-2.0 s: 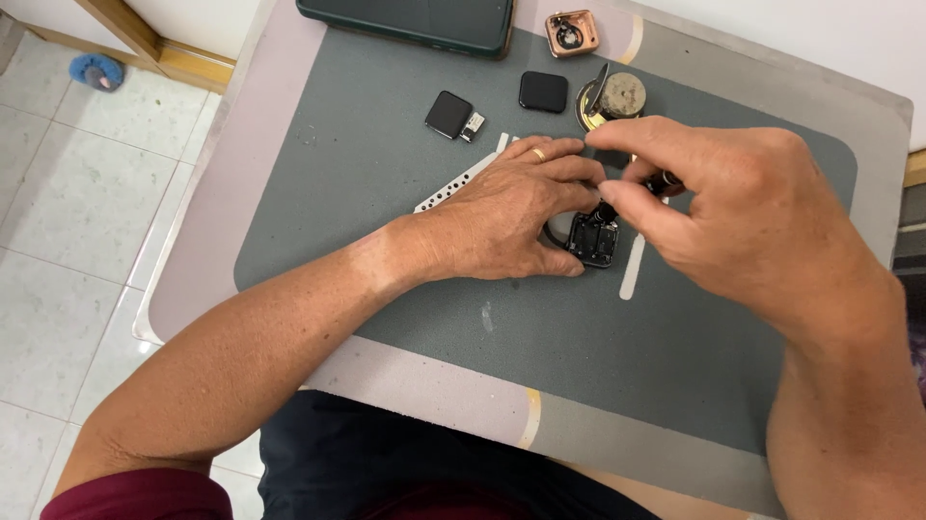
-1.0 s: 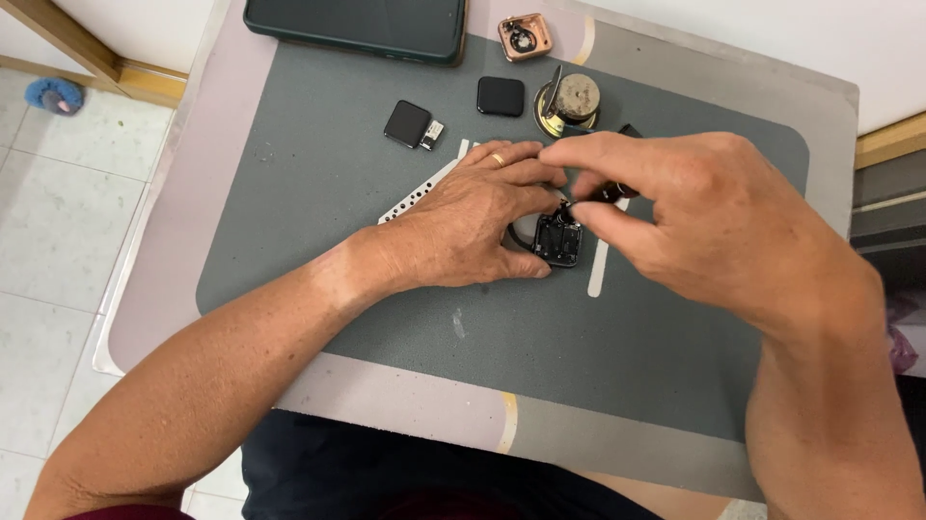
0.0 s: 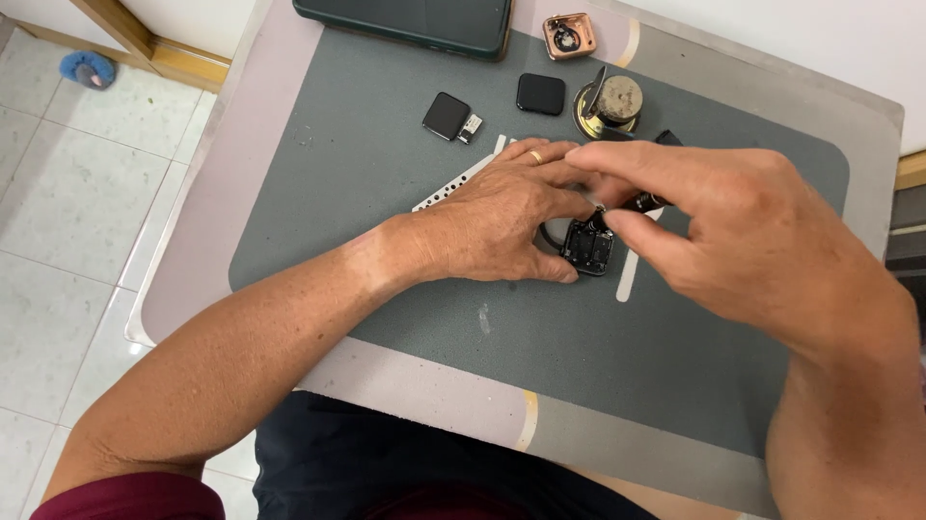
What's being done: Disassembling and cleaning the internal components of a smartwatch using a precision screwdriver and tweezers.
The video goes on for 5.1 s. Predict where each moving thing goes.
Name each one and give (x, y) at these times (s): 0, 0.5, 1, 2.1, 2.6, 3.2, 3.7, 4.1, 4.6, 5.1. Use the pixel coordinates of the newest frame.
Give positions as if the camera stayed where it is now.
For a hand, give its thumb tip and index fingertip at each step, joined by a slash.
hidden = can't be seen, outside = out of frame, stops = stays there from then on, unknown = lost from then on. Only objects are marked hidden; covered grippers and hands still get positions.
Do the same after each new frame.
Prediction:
black precision screwdriver: (647, 201) (648, 190) (643, 203) (638, 190) (632, 196) (642, 188) (632, 196) (632, 195) (625, 206) (625, 206)
right hand: (638, 211)/(573, 159) (616, 206)/(589, 139) (627, 213)/(567, 169) (611, 201)/(580, 116) (634, 207)/(563, 128) (618, 178)/(584, 124) (632, 206)/(560, 124) (627, 207)/(563, 125) (630, 218)/(548, 146) (629, 216)/(551, 153)

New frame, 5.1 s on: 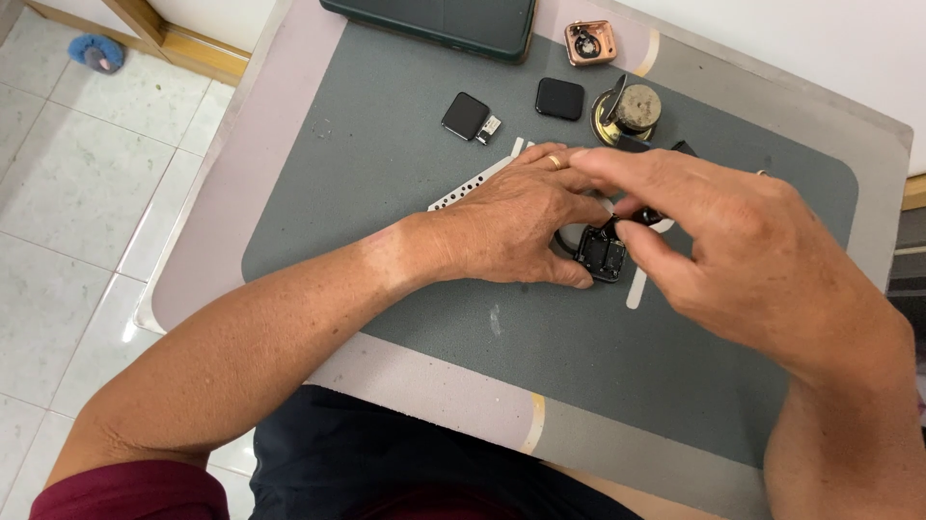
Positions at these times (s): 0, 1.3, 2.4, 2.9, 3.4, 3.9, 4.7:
black precision screwdriver: (648, 215) (701, 201) (686, 194) (683, 193) (678, 197) (675, 197) (668, 199)
right hand: (651, 226)/(577, 159) (670, 185)/(643, 139) (666, 190)/(621, 131) (635, 183)/(641, 133) (651, 191)/(623, 136) (654, 197)/(626, 136) (641, 191)/(619, 136)

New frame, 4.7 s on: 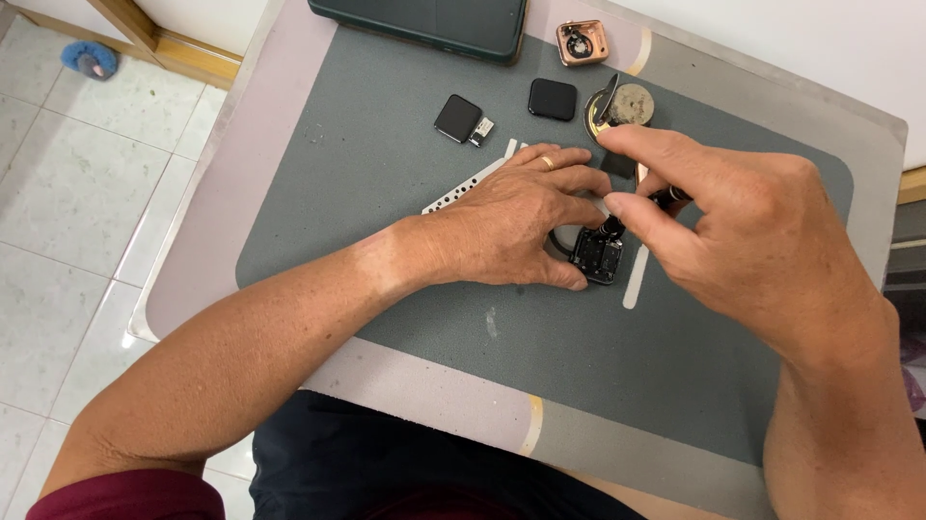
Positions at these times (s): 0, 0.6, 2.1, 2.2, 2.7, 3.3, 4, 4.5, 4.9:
black precision screwdriver: (661, 198) (663, 201) (657, 206) (656, 207) (655, 201) (659, 201) (663, 206) (663, 208) (671, 215)
right hand: (634, 191)/(611, 135) (637, 191)/(610, 139) (631, 202)/(598, 151) (647, 202)/(592, 150) (649, 207)/(590, 139) (636, 193)/(600, 130) (632, 195)/(621, 171) (639, 200)/(610, 117) (655, 211)/(645, 119)

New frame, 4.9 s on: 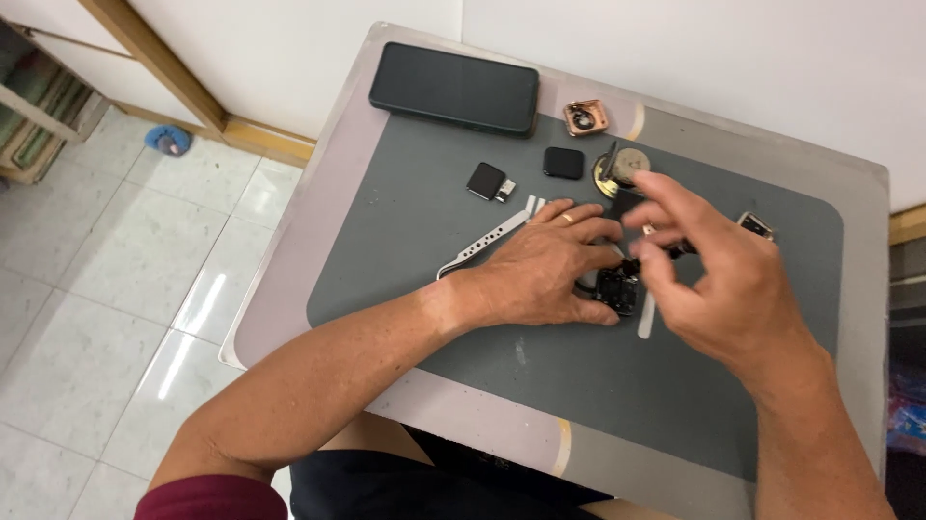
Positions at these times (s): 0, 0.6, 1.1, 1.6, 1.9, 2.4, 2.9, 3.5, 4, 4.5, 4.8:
right hand: (655, 249)/(639, 177) (658, 247)/(643, 182) (652, 236)/(640, 199) (662, 248)/(636, 189) (663, 244)/(640, 193) (638, 232)/(643, 213) (662, 262)/(639, 195) (652, 251)/(633, 198) (647, 250)/(626, 205) (654, 256)/(629, 200) (653, 253)/(634, 200)

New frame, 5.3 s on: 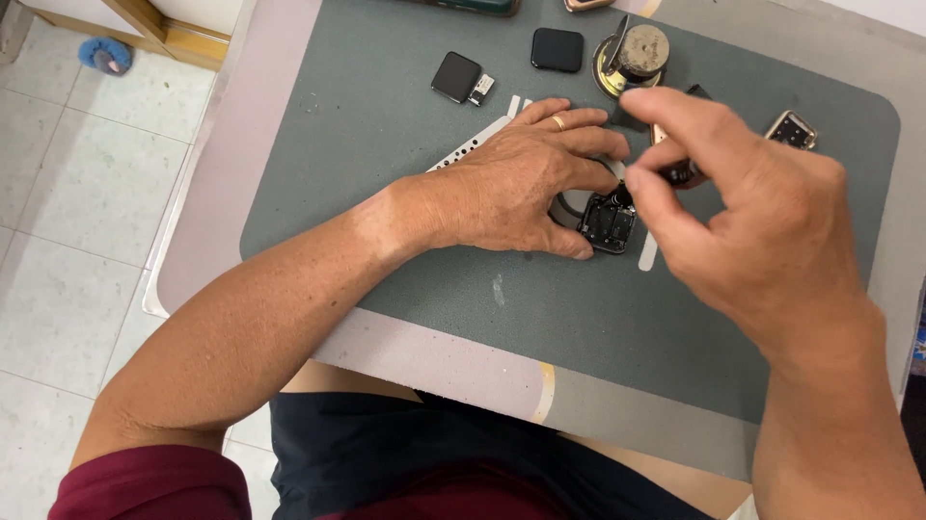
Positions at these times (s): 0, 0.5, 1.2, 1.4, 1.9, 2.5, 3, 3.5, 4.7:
right hand: (657, 164)/(638, 104) (668, 172)/(649, 74) (654, 184)/(624, 87) (660, 162)/(642, 82) (663, 161)/(642, 98) (673, 169)/(644, 89) (672, 151)/(662, 89) (684, 185)/(637, 89) (674, 150)/(653, 101)

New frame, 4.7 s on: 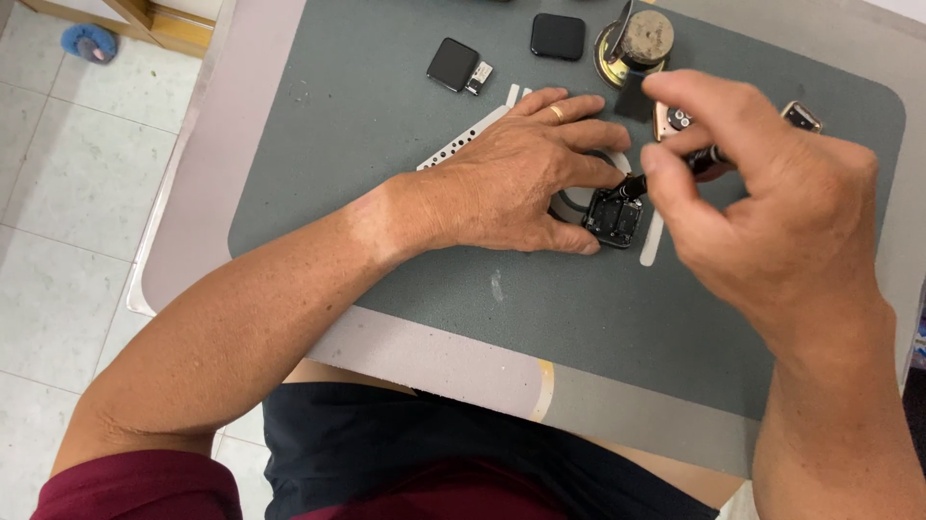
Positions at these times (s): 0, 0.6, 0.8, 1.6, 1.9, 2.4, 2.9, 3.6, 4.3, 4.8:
black precision screwdriver: (694, 162) (682, 163) (695, 161) (696, 154) (693, 163) (691, 161) (681, 162) (688, 163) (677, 169) (686, 166)
right hand: (681, 141)/(660, 89) (685, 178)/(646, 77) (682, 137)/(663, 89) (682, 139)/(667, 75) (669, 138)/(660, 96) (675, 137)/(650, 80) (681, 178)/(642, 67) (672, 148)/(651, 80) (663, 157)/(634, 89) (678, 145)/(652, 93)

